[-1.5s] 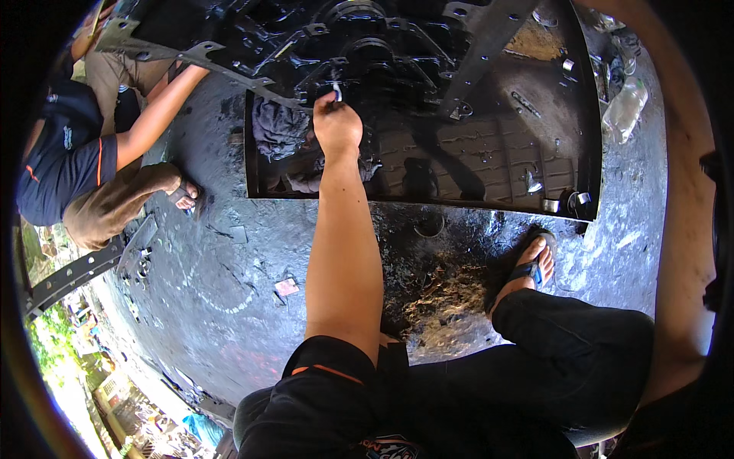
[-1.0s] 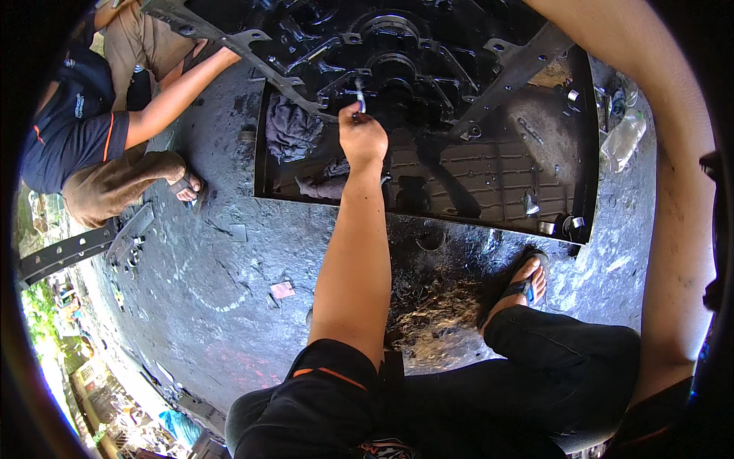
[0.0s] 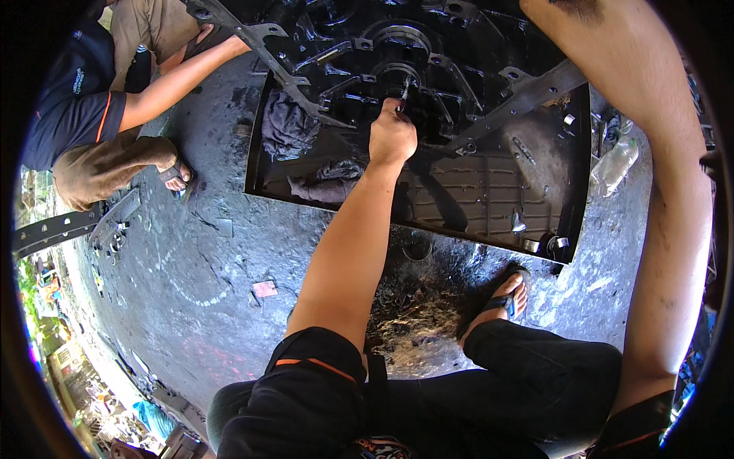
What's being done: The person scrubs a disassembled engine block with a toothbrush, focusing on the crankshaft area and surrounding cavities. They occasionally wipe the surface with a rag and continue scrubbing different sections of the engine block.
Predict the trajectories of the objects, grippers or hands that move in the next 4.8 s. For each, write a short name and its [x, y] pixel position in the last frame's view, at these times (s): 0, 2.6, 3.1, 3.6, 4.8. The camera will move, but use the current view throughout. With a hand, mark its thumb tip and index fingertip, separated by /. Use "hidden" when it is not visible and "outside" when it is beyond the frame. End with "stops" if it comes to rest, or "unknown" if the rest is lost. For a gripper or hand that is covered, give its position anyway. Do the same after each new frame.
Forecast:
white and blue toothbrush: [403, 101] [345, 132] [347, 130] [412, 181] [402, 190]
small oily grey rag: [328, 184] [328, 184] [328, 184] [328, 184] outside
left hand: [390, 109]/[390, 103] [342, 147]/[342, 139] [349, 145]/[350, 138] [406, 175]/[401, 171] outside

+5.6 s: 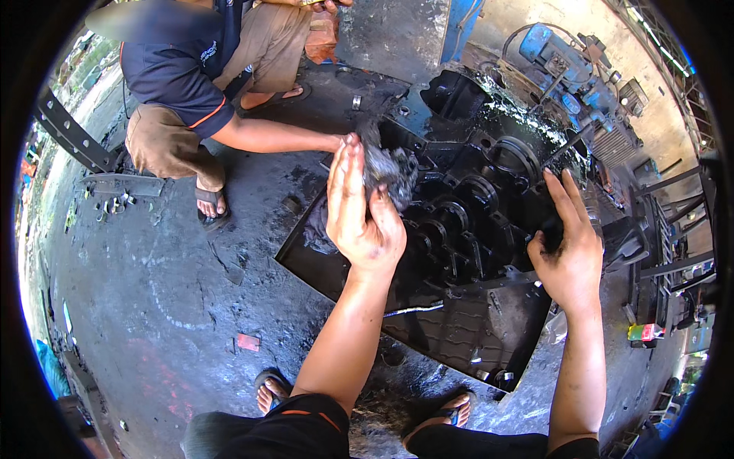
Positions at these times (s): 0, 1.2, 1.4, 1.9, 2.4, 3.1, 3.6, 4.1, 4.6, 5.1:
small oily grey rag: [390, 172] [417, 187] [402, 220] [373, 238] [371, 236] [411, 282] [380, 249] [439, 297] [484, 292] [460, 289]
left hand: [379, 174]/[361, 141] [417, 207]/[404, 172] [395, 227]/[386, 205] [368, 238]/[359, 226] [375, 244]/[369, 230] [391, 269]/[392, 267] [371, 240]/[371, 230] [429, 282]/[426, 277] [482, 296]/[481, 279] [458, 290]/[459, 283]
right hand: [550, 238]/[551, 171] [554, 233]/[553, 168] [555, 234]/[553, 168] [555, 232]/[554, 169] [558, 232]/[554, 168] [551, 240]/[563, 176] [559, 370]/[600, 306] [526, 359]/[546, 308] [516, 360]/[527, 322] [515, 359]/[524, 326]

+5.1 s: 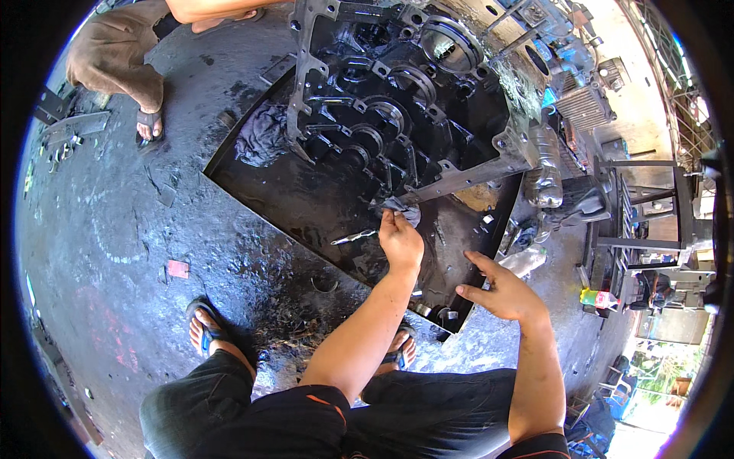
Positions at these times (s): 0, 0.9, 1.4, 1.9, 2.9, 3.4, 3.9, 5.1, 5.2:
white and blue toothbrush: [353, 238] [353, 238] [353, 238] [363, 221] [433, 151] [435, 138] [438, 170] [386, 163] [395, 167]
small oily grey rag: [399, 211] [422, 191] [460, 182] [377, 225] stops
left hand: [398, 212]/[399, 206] [438, 196]/[433, 184] [479, 169]/[478, 167] [378, 186]/[368, 188] [398, 145]/[402, 131] [413, 146]/[414, 137] [420, 161]/[413, 153] [388, 158]/[380, 154] [403, 158]/[394, 156]
right hand: [458, 291]/[469, 256] [446, 292]/[455, 250] [439, 292]/[447, 253] [437, 281]/[440, 243] [427, 301]/[418, 286] [428, 300]/[418, 281] [430, 301]/[419, 285] [415, 304]/[411, 303] [424, 302]/[416, 294]

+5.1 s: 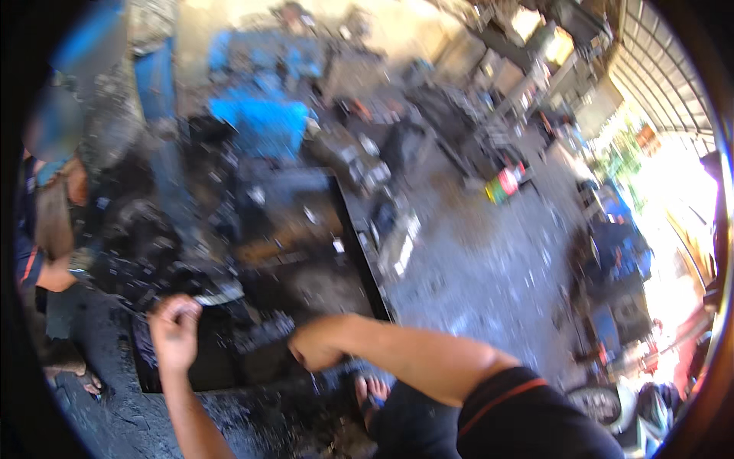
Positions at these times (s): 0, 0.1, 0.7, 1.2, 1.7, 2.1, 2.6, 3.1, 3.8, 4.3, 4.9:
white and blue toothbrush: [210, 299] [212, 299] [199, 289] [202, 275] [221, 300] [211, 301] [214, 314] [218, 340] [245, 317] [241, 329] [229, 298]
small dark scouring pad: [307, 349] [307, 349] [304, 353] [317, 350] [312, 350] [314, 349] [318, 349] [316, 348] [321, 346] [322, 348] [327, 343]
left hand: [196, 305]/[192, 306] [199, 300]/[195, 303] [183, 295]/[180, 294] [185, 290]/[180, 288] [207, 304]/[200, 301] [196, 307]/[187, 302] [205, 322]/[203, 325] [212, 355]/[212, 353] [246, 334]/[246, 323] [250, 340]/[247, 329] [237, 313]/[238, 301]
right hand: [313, 368]/[315, 368] [318, 361]/[313, 359] [316, 366]/[307, 360] [322, 364]/[310, 355] [319, 364]/[310, 357] [322, 363]/[309, 356] [324, 361]/[312, 352] [325, 361]/[313, 352] [325, 356]/[311, 354] [327, 355]/[315, 355] [333, 349]/[323, 351]

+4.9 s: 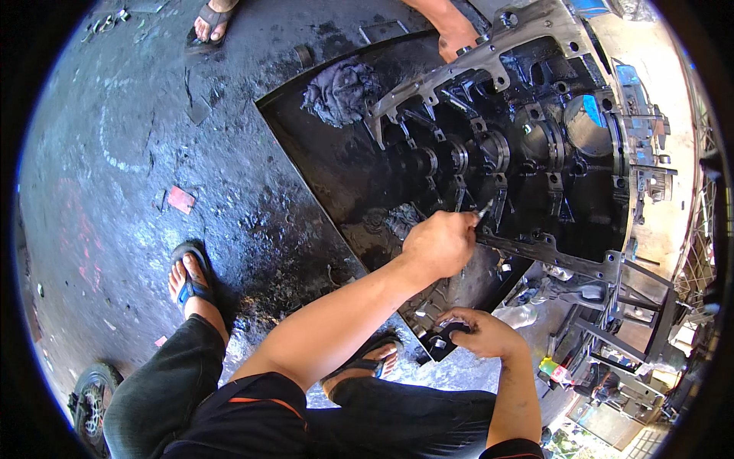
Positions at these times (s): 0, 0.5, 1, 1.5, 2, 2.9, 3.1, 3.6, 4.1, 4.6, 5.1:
white and blue toothbrush: [479, 215] [487, 196] [381, 173] [451, 146] [458, 144] hidden hidden hidden [455, 183] [360, 156] [415, 158]
small dark scouring pad: [455, 329] [455, 326] [455, 325] [452, 331] [457, 334] hidden hidden hidden [447, 331] [446, 333] [441, 329]
left hand: [463, 227]/[468, 219] [474, 211]/[483, 203] [370, 193]/[376, 179] [440, 163]/[443, 151] [448, 160]/[447, 151] [417, 144]/[425, 128] [398, 126]/[403, 113] [405, 142]/[410, 126] [437, 200]/[438, 181] [348, 170]/[343, 165] [407, 171]/[412, 161]
right hand: [454, 341]/[440, 326] [453, 337]/[438, 323] [451, 334]/[438, 318] [451, 340]/[438, 324] [453, 346]/[444, 331] [423, 332]/[415, 324] [408, 317]/[405, 303] [418, 320]/[414, 305] [439, 348]/[433, 326] [442, 349]/[435, 331] [437, 344]/[429, 324]

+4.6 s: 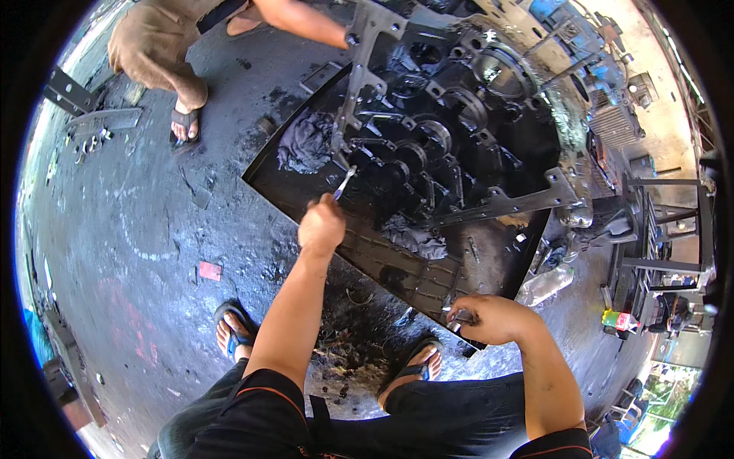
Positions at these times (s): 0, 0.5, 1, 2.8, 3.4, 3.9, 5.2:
white and blue toothbrush: [341, 189] [388, 172] [406, 182] [399, 220] [336, 201] [346, 167] [344, 182]
left hand: [335, 205]/[331, 202] [385, 187]/[388, 176] [398, 191]/[400, 186] [391, 225]/[393, 217] [332, 217]/[330, 207] [339, 184]/[342, 168] [335, 197]/[337, 187]

